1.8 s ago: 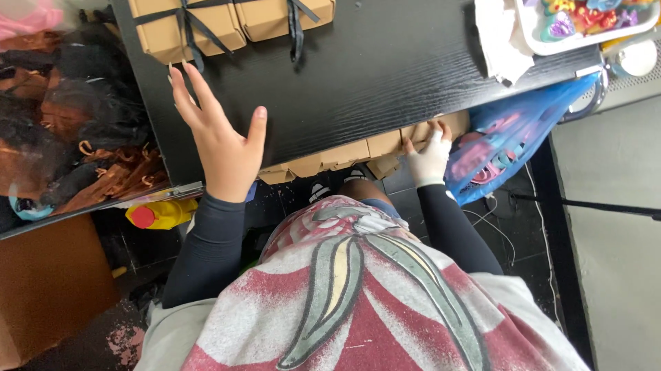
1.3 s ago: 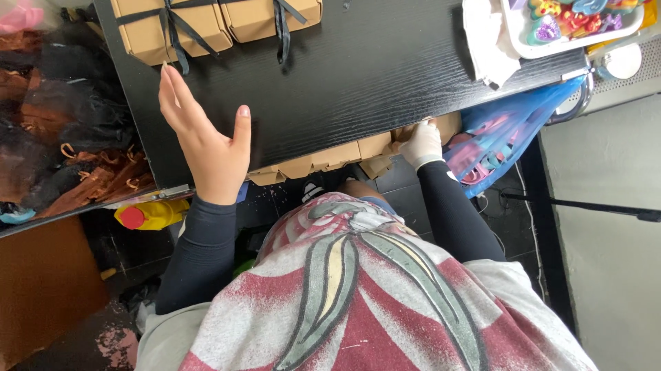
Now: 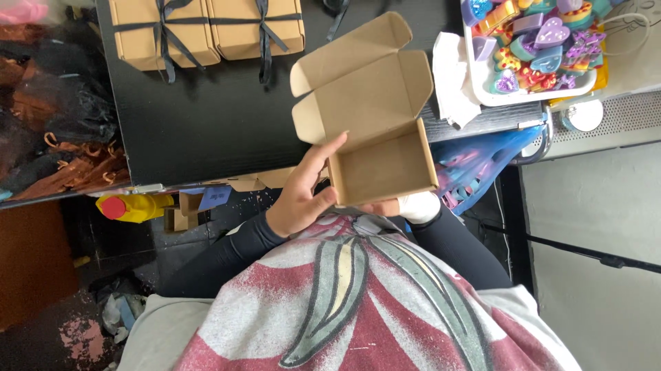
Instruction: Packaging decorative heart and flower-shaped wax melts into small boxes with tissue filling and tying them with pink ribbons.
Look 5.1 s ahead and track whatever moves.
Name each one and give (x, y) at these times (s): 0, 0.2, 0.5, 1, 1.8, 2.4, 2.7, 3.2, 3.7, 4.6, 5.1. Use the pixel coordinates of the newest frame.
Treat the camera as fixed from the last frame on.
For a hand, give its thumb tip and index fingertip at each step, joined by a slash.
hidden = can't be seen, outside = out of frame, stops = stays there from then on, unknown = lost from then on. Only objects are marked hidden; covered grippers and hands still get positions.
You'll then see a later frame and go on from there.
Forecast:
open cardboard box: (374, 139) (358, 123) (321, 95) (341, 96) stops
blue plastic bag: (477, 165) (477, 165) (465, 179) (466, 184) (461, 183) (470, 179) (470, 177) (466, 173) (474, 172) (477, 173) (470, 172)
bunch of shredded paper filling: hidden hidden hidden hidden (410, 203) (404, 196) (399, 200) (416, 190) (417, 187) (413, 191) (484, 185)
left hand: (334, 193)/(341, 136) (334, 164)/(325, 117) (296, 117)/(293, 81) (357, 207)/(355, 203) (394, 207)/(399, 187) (396, 206)/(404, 177) (395, 206)/(402, 177) (395, 196)/(401, 166) (403, 197)/(398, 187) (407, 206)/(402, 184) (390, 200)/(389, 190)
right hand: (363, 204)/(346, 163) (392, 216)/(381, 161) (468, 183)/(461, 198) (413, 199)/(408, 201) (432, 176)/(426, 174) (393, 213)/(392, 201) (405, 194)/(400, 185) (422, 180)/(431, 179) (425, 175)/(433, 163) (405, 190)/(424, 164) (488, 181)/(488, 178)

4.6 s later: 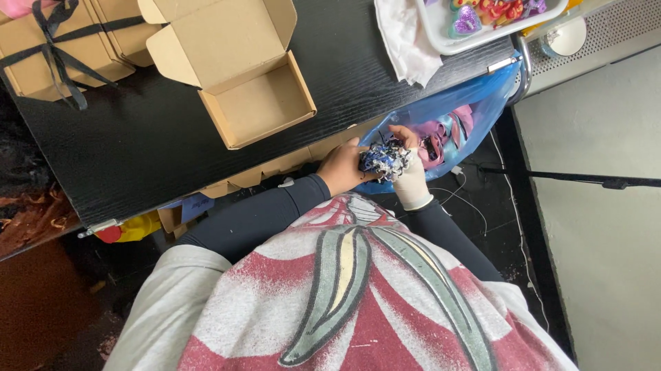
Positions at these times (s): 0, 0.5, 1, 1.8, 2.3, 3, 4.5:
bunch of shredded paper filling: (385, 160) (460, 139) (418, 142) (428, 147) (438, 141) (508, 118) (492, 132)
left hand: (382, 177)/(375, 154) (366, 173)/(364, 163) (392, 181)/(389, 147) (382, 166)/(375, 157) (379, 165)/(368, 164) (368, 168)/(363, 171) (368, 165)/(363, 165)
right hand: (376, 160)/(392, 128) (464, 134)/(464, 131) (425, 138)/(405, 131) (422, 155)/(426, 133) (448, 135)/(445, 123) (491, 116)/(484, 112) (484, 119)/(492, 114)

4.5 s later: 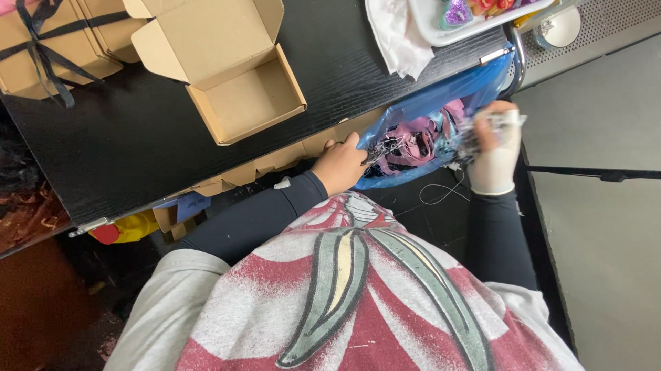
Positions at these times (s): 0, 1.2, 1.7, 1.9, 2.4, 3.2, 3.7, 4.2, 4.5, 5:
bunch of shredded paper filling: (490, 131) (452, 131) (408, 162) (406, 169) (286, 171) (246, 136) (218, 101) (237, 77) (241, 84) (233, 90)
left hand: (365, 165)/(360, 165) (371, 166)/(387, 145) (367, 175)/(379, 161) (370, 171)/(381, 166) (252, 119)/(302, 101) (213, 94)/(248, 93) (222, 82)/(227, 68) (233, 105)/(218, 83) (257, 131)/(239, 99) (245, 148)/(228, 106)
right hand: (481, 119)/(489, 113) (449, 120)/(449, 114) (394, 170)/(399, 168) (388, 179)/(389, 158) (289, 169)/(283, 153) (259, 212)/(236, 175) (287, 113)/(285, 52) (296, 116)/(299, 84) (270, 142)/(262, 81) (277, 140)/(275, 85)

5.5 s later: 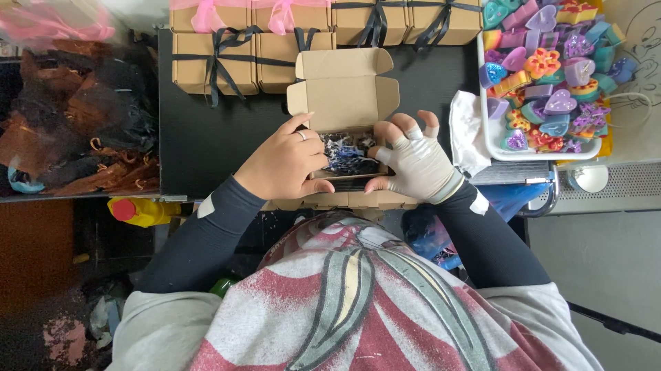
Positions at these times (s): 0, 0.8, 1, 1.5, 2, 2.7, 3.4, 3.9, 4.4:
bunch of shredded paper filling: (346, 154) (332, 154) (331, 153) (329, 148) (343, 156) stops
left hand: (336, 194)/(316, 168) (316, 180)/(312, 148) (317, 162)/(311, 139) (322, 168)/(310, 161) (341, 187)/(325, 154) (342, 194)/(331, 170) (331, 193)/(310, 179) (334, 193)/(320, 179) (334, 190)/(326, 181)
right hand: (367, 195)/(375, 155) (346, 209)/(351, 162) (340, 210)/(348, 158) (322, 212)/(318, 158) (366, 197)/(373, 164) (354, 201)/(365, 169) (359, 197)/(377, 175) (363, 191)/(382, 176) (354, 198)/(359, 154)

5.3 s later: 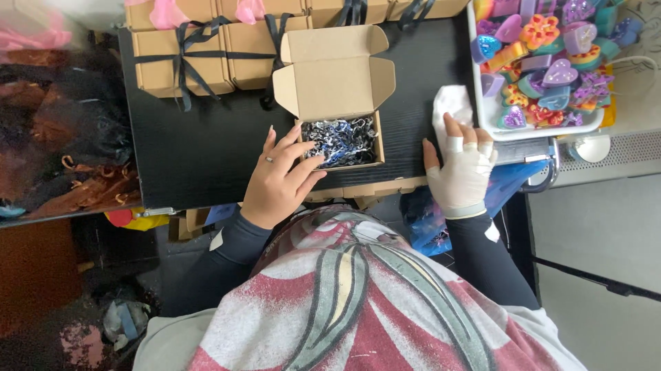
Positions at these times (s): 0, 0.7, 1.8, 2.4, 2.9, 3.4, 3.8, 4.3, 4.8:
white wiping tissue: (452, 111) hidden (412, 199) (384, 174) (368, 182) (353, 206) (372, 183) (390, 217) (430, 185)
lavender heart wax melt: (492, 85) (492, 85) (379, 185) (365, 198) (354, 185) (339, 167) (372, 199) (370, 204) (328, 183)
left hand: (323, 176)/(320, 159) (333, 169)/(311, 134) (368, 203)/(376, 161) (357, 204)/(356, 147) (353, 195)/(353, 158) (333, 183)/(331, 153) (373, 216)/(366, 191) (369, 236)/(380, 186) (341, 204)/(326, 165)
right hand: (429, 145)/(447, 116) (508, 104)/(515, 81) (368, 197)/(394, 167) (387, 177)/(380, 159) (365, 187)/(366, 168) (361, 203)/(353, 176) (399, 181)/(373, 149) (399, 196)/(357, 176) (409, 172)/(419, 190)

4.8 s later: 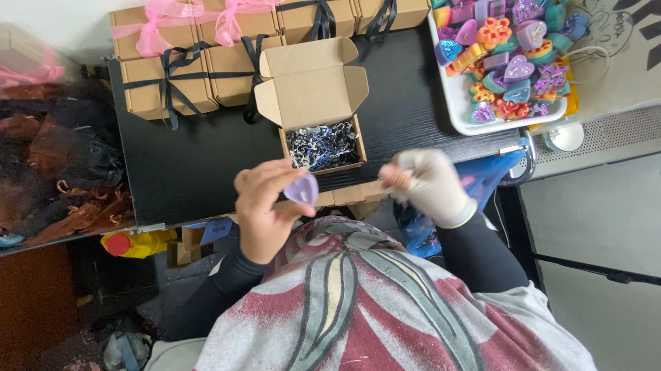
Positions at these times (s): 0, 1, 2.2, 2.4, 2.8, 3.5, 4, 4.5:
white wiping tissue: (398, 183) (491, 106) (377, 170) (342, 182) (355, 222) (371, 197) (370, 212) (362, 200)
lavender heart wax melt: (302, 190) (260, 168) (250, 167) stops
orange flower wax melt: (494, 32) (456, 76) (326, 196) (324, 191) (327, 186) (344, 210) (340, 191) (335, 200)
left hand: (317, 210)/(300, 174) (261, 172)/(253, 155) (326, 220)/(320, 181) (333, 215)/(318, 181) (328, 209)/(316, 170) (340, 231)/(332, 161) (316, 209)/(340, 168) (335, 225)/(327, 168)
right hand: (382, 173)/(395, 190) (458, 95)/(484, 73) (361, 166)/(379, 165) (338, 191)/(332, 175) (340, 206)/(349, 196) (359, 214)/(352, 202) (343, 205)/(360, 202) (340, 218)/(342, 192)

